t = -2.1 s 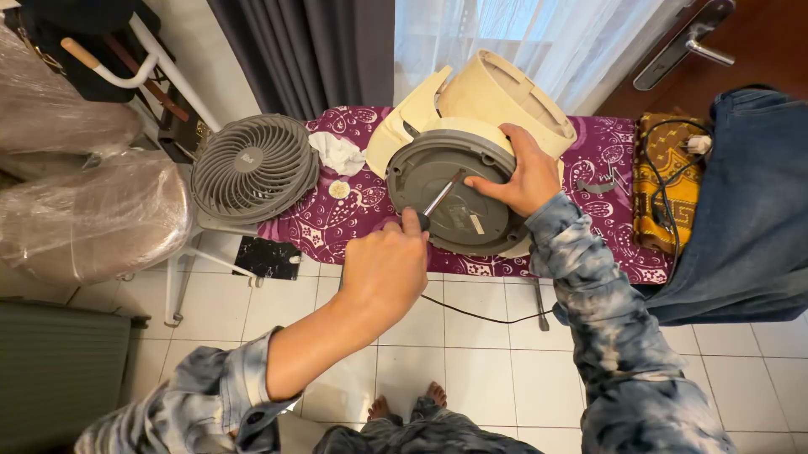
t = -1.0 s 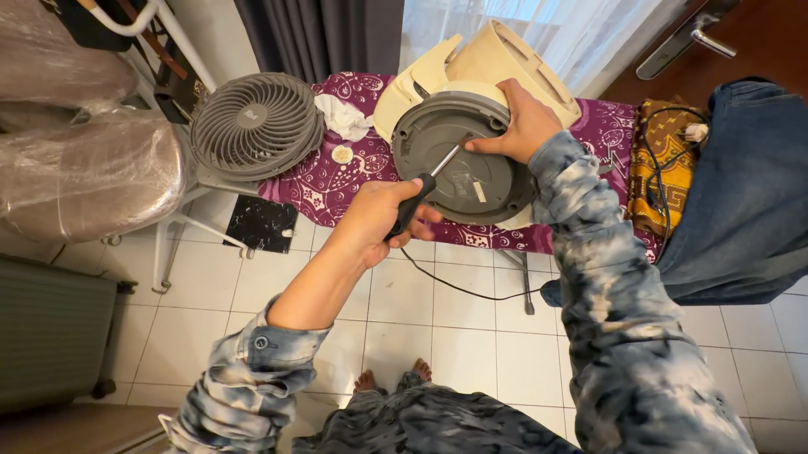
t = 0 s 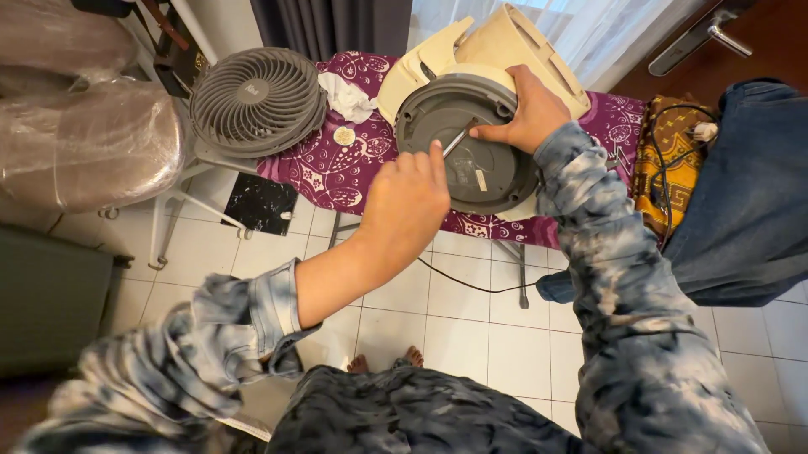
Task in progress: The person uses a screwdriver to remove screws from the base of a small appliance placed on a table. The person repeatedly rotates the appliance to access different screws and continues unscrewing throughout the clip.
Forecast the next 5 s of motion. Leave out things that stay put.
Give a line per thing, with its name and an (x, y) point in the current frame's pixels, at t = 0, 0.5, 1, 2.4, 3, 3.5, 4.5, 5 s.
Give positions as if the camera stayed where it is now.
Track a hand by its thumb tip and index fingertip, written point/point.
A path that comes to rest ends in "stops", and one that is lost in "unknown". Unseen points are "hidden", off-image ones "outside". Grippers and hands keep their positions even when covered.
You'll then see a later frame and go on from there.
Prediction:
black-handled screwdriver: (443, 155) (431, 175) (429, 175) (425, 175) (428, 165) (429, 163) (423, 183) (424, 186)
cream fan body with round gray base: (480, 113) (472, 119) (466, 121) (465, 120) (463, 116) (467, 117) (460, 119) (456, 117)
left hand: (420, 188)/(432, 142) (406, 177)/(428, 188) (425, 192)/(411, 201) (409, 182)/(425, 197) (427, 178)/(415, 189) (405, 196)/(422, 157) (405, 195)/(419, 201) (407, 194)/(429, 203)
right hand: (476, 136)/(509, 74) (475, 144)/(502, 79) (468, 145)/(496, 88) (474, 148)/(496, 75) (471, 145)/(491, 76) (473, 148)/(497, 74) (468, 150)/(487, 77) (468, 152)/(489, 76)

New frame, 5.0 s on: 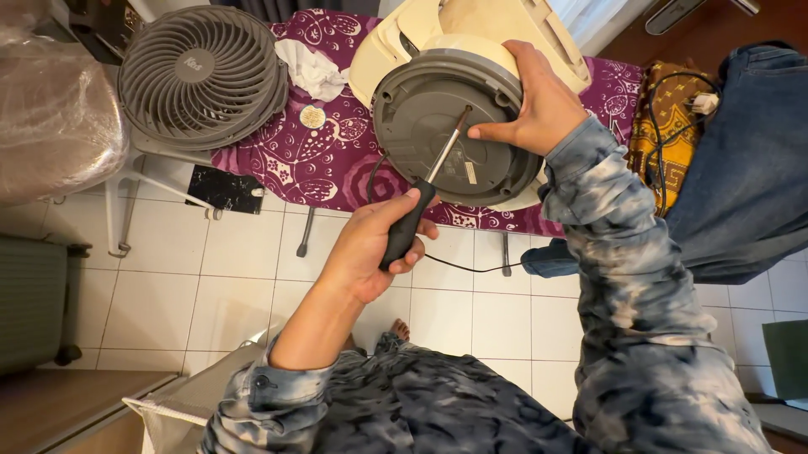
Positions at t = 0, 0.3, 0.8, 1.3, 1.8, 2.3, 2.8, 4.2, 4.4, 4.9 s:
black-handled screwdriver: (428, 183) (423, 167) (435, 157) (410, 184) (378, 255) (440, 255) (454, 241) (460, 235) (457, 235) (449, 232)
cream fan body with round gray base: (463, 93) (460, 92) (463, 91) (466, 87) (463, 108) (457, 115) stops
left hand: (408, 193)/(433, 201) (417, 176)/(421, 204) (417, 199)/(415, 187) (405, 206)/(400, 200) (377, 274)/(385, 266) (438, 272)/(443, 265) (444, 251)/(455, 258) (444, 244)/(462, 253) (449, 243)/(454, 260) (445, 237)/(446, 261)
right hand: (476, 136)/(506, 43) (473, 133)/(501, 41) (478, 133)/(507, 38) (481, 128)/(502, 36) (485, 172)/(564, 90) (492, 165)/(554, 100) (491, 162)/(553, 96) (490, 150)/(544, 112) (487, 154)/(539, 115) (485, 144)/(531, 100)

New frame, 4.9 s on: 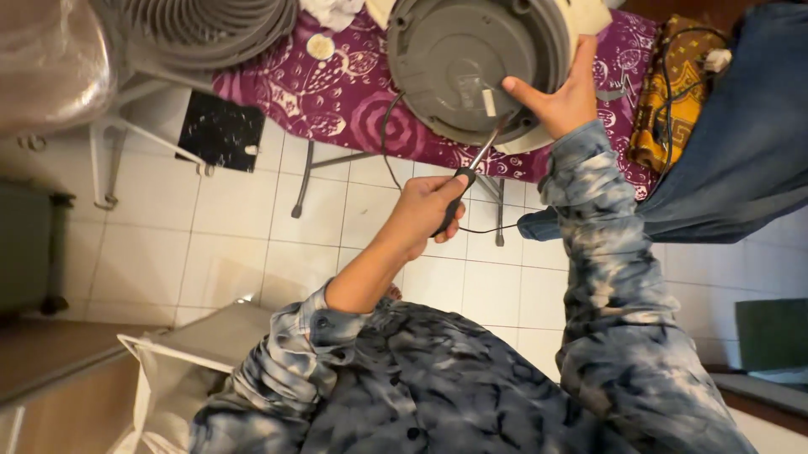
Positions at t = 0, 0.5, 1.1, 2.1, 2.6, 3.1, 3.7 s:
black-handled screwdriver: (470, 170) (401, 160) (396, 156) (398, 153) (398, 154) (404, 155) (404, 150)
cream fan body with round gray base: (480, 50) (469, 55) (470, 59) (465, 39) (458, 36) (465, 33) (471, 28)
left hand: (465, 175)/(464, 201) (401, 168)/(406, 184) (390, 163)/(398, 180) (385, 159)/(407, 170) (403, 170)/(393, 180) (402, 172)/(398, 164) (397, 155)/(410, 161)
right hand: (507, 86)/(558, 41) (497, 62)/outside (497, 58)/(531, 6) (493, 27)/outside (486, 26)/outside (485, 29)/outside (453, 16)/outside

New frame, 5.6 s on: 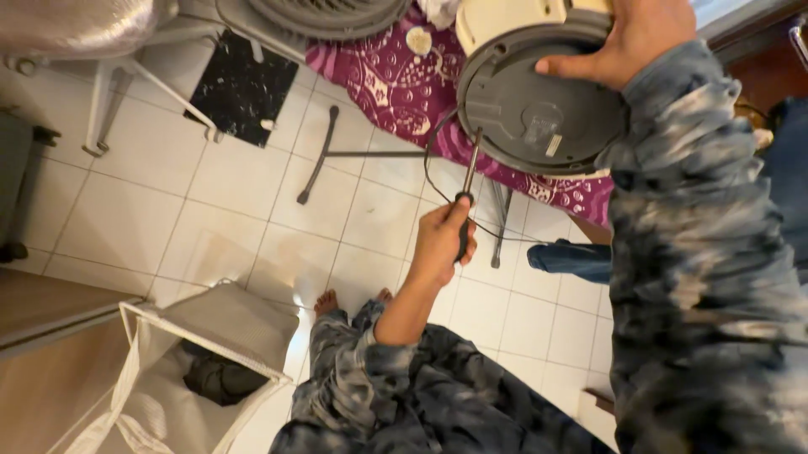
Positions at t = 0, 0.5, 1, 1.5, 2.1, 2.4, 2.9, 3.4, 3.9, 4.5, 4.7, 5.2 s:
black-handled screwdriver: (466, 193) (461, 202) (457, 168) (457, 162) (456, 155) (462, 152) (431, 187) (466, 139) (589, 255) (587, 248) (582, 247) (526, 234)
cream fan body with round gray base: (540, 73) (550, 67) (551, 48) (551, 48) (549, 49) (552, 54) (579, 48) (573, 41) stops
small metal screw: hidden hidden hidden hidden hidden hidden hidden hidden hidden hidden (623, 209) (563, 179)
left hand: (465, 197)/(474, 214) (468, 217)/(449, 209) (459, 178)/(459, 199) (459, 169)/(456, 194) (458, 168)/(455, 192) (456, 180)/(442, 155) (434, 205)/(422, 189) (482, 194)/(462, 169) (582, 283)/(572, 262) (588, 278)/(573, 261) (586, 280)/(572, 262) (530, 270)/(515, 248)
right hand: (548, 75)/outside (539, 77)/outside (535, 81)/outside (533, 79)/outside (534, 85)/outside (536, 86)/outside (552, 91)/outside (621, 164)/(728, 120) (628, 203)/(639, 198) (644, 217)/(645, 218) (629, 216)/(626, 211) (584, 193)/(572, 183)

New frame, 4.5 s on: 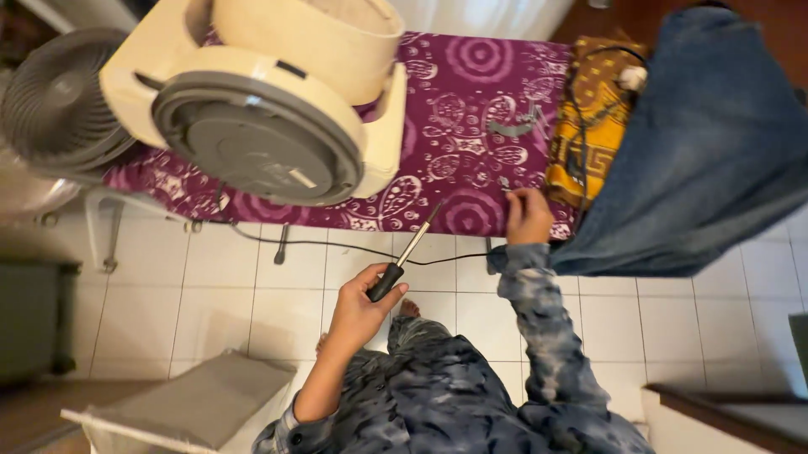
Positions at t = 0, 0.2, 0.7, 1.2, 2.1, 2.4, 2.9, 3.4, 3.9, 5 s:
black-handled screwdriver: (404, 256) (389, 258) (288, 272) (203, 282) (170, 248) (138, 218) (125, 205) (114, 73) (122, 69) (138, 201)
cream fan body with round gray base: (263, 95) (263, 95) (263, 95) (263, 95) (263, 95) (263, 95) (263, 95) (225, 72) (218, 73) (59, 59)
small metal screw: hidden (475, 195) (347, 200) (266, 192) (213, 148) (205, 120) (194, 109) hidden hidden (175, 106)
left hand: (406, 287)/(397, 271) (394, 292)/(385, 275) (292, 306)/(286, 286) (201, 314)/(208, 294) (169, 278)/(180, 261) (136, 250)/(153, 236) (109, 242)/(115, 233) (161, 125)/(117, 102) (162, 109)/(141, 96) (124, 233)/(151, 234)
right hand: (510, 194)/(513, 194) (481, 201)/(481, 195) (368, 207)/(359, 201) (279, 188)/(270, 193) (223, 152)/(214, 154) (212, 129)/(204, 126) (202, 115)/(193, 113) (162, 23)/(166, 16) (180, 41)/(183, 32) (182, 112)/(175, 110)

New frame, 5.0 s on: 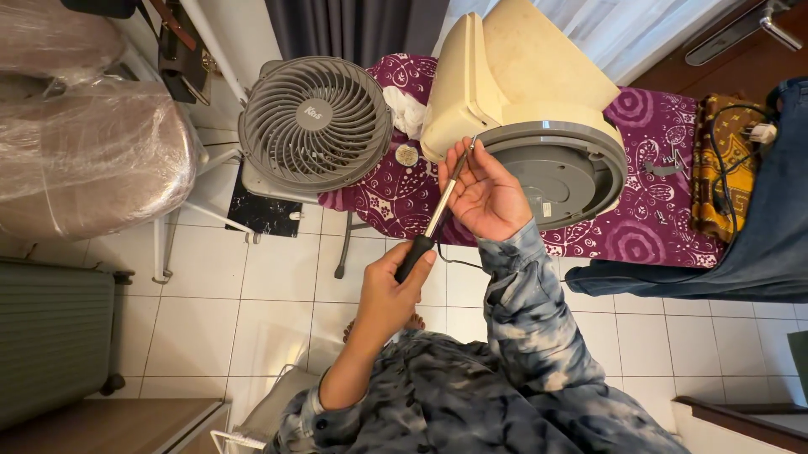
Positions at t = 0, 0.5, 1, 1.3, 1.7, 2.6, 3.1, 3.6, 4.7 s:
black-handled screwdriver: (433, 226) (439, 218) (439, 211) (437, 211) (493, 120) (455, 104) (455, 101) (467, 97) (436, 120)
cream fan body with round gray base: (524, 116) (524, 116) (524, 116) (524, 116) (524, 116) (511, 131) (511, 135) (507, 134) hidden
left hand: (433, 257)/(432, 256) (439, 247)/(438, 251) (436, 238)/(426, 250) (433, 242)/(424, 249) (474, 164)/(462, 139) (473, 143)/(458, 127) (474, 137)/(460, 122) (475, 132)/(460, 119) (466, 137)/(451, 131)
right hand: (482, 147)/(471, 144) (488, 141)/(475, 136) (494, 138)/(482, 132) (492, 140)/(482, 134) (490, 155)/(475, 151) (500, 135)/(506, 79) (498, 123)/(500, 103) (493, 122)/(497, 104) unknown

